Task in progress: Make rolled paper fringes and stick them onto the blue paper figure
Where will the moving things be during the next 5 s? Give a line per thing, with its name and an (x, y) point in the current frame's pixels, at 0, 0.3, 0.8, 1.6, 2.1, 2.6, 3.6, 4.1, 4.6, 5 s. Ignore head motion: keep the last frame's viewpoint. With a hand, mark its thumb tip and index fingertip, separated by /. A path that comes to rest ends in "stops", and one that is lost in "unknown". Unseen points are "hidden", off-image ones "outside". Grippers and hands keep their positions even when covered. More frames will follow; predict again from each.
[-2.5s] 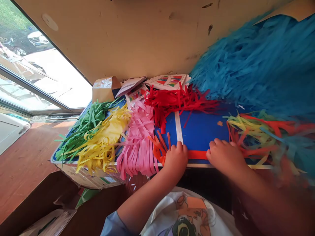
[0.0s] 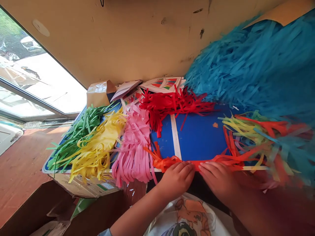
left hand: (193, 174)/(196, 168) (187, 171)/(188, 169) (184, 163)/(183, 165) (181, 159)/(181, 160) (173, 162)/(178, 162) (215, 195)/(206, 166) (184, 171)/(184, 165) (189, 173)/(192, 168) (183, 165)/(185, 163) (188, 165)/(186, 165)
right hand: (204, 172)/(198, 167) (209, 172)/(201, 169) (206, 161)/(209, 166) (211, 159)/(212, 158) (220, 157)/(218, 153) (219, 157)/(219, 157) (206, 174)/(198, 167) (207, 171)/(198, 168) (208, 166)/(200, 164) (202, 164)/(199, 165)

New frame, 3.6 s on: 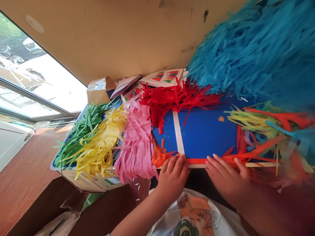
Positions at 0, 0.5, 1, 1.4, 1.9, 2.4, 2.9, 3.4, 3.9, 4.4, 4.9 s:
left hand: (187, 168)/(188, 161) (192, 170)/(197, 164) (187, 162)/(189, 160) (191, 161)/(190, 162) (187, 166)/(186, 166) (188, 163)/(186, 163) (184, 162)/(183, 164) (189, 163)/(186, 162) (199, 164)/(196, 164) (191, 163)/(189, 163) (183, 162)/(182, 164)
right hand: (212, 171)/(202, 164) (212, 168)/(203, 165) (214, 162)/(204, 160) (206, 160)/(204, 162) (213, 161)/(212, 166) (212, 160)/(213, 165) (216, 156)/(218, 164) (213, 160)/(212, 163) (206, 160)/(206, 163) (212, 157)/(215, 161) (218, 154)/(223, 163)

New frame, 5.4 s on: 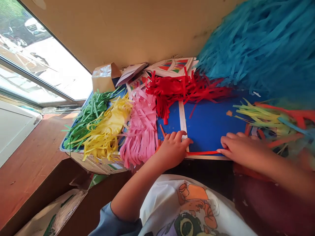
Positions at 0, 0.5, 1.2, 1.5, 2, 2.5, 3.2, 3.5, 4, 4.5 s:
orange paper fringe: (202, 153) (212, 152) (212, 149) (213, 152) (205, 153) (202, 152) (204, 158) (208, 178) (220, 193) (223, 207)
left hand: (186, 150)/(190, 142) (207, 152)/(202, 152) (217, 166)/(220, 152) (208, 166)/(211, 153) (188, 164)/(194, 154) (189, 161)/(194, 154) (198, 160)/(198, 158) (207, 162)/(211, 162) (219, 177)/(230, 176) (223, 183)/(234, 183)
right hand: (220, 148)/(229, 150) (219, 146)/(228, 149) (220, 147)/(227, 148) (219, 147)/(227, 149) (216, 148)/(227, 150) (211, 158)/(205, 148) (209, 162)/(203, 159) (214, 177)/(211, 169) (224, 182)/(219, 185) (230, 194)/(229, 188)

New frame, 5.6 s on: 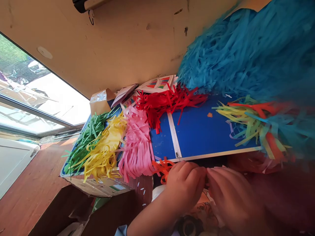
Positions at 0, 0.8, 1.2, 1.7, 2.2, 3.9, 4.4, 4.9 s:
orange paper fringe: (204, 184) (205, 185) (205, 186) (204, 189) (204, 190) (171, 156) (174, 165) (179, 177)
left hand: (202, 173)/(206, 171) (207, 174)/(211, 174) (209, 173)/(212, 174) (211, 181)/(202, 168) (218, 187)/(212, 185) (159, 158)/(167, 163) (186, 144)/(190, 145) (187, 151)/(190, 153)
right hand: (210, 176)/(207, 172) (211, 183)/(210, 182) (208, 184)/(208, 181) (215, 180)/(212, 180) (216, 175)/(215, 187) (210, 109)/(206, 110) (204, 121)/(202, 122) (204, 120)/(202, 120)

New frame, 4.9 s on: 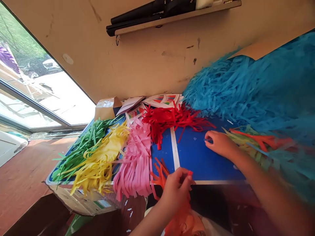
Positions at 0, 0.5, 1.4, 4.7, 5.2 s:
orange paper fringe: (180, 203) (188, 206) (191, 208) hidden hidden
left hand: (191, 174)/(193, 177) (198, 185)/(199, 188) (197, 196)/(200, 192) (182, 176)/(183, 176) (183, 177)/(183, 176)
right hand: (207, 142)/(206, 142) (201, 185)/(200, 185) (204, 191)/(204, 192) unknown

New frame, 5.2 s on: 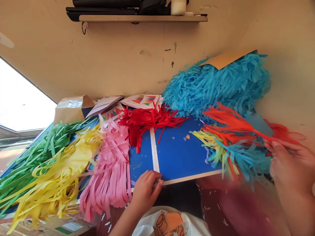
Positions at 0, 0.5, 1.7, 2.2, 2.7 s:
left hand: (161, 180)/(162, 179) (163, 178)/(162, 177) (163, 182)/(163, 180) (126, 180)/(128, 177) (117, 177)/(117, 167)

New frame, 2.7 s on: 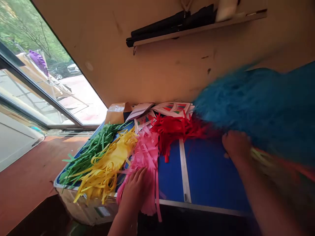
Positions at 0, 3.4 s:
left hand: (148, 180)/(148, 169) (200, 192)/(200, 190)
right hand: (228, 134)/(229, 136) (210, 198)/(217, 185)

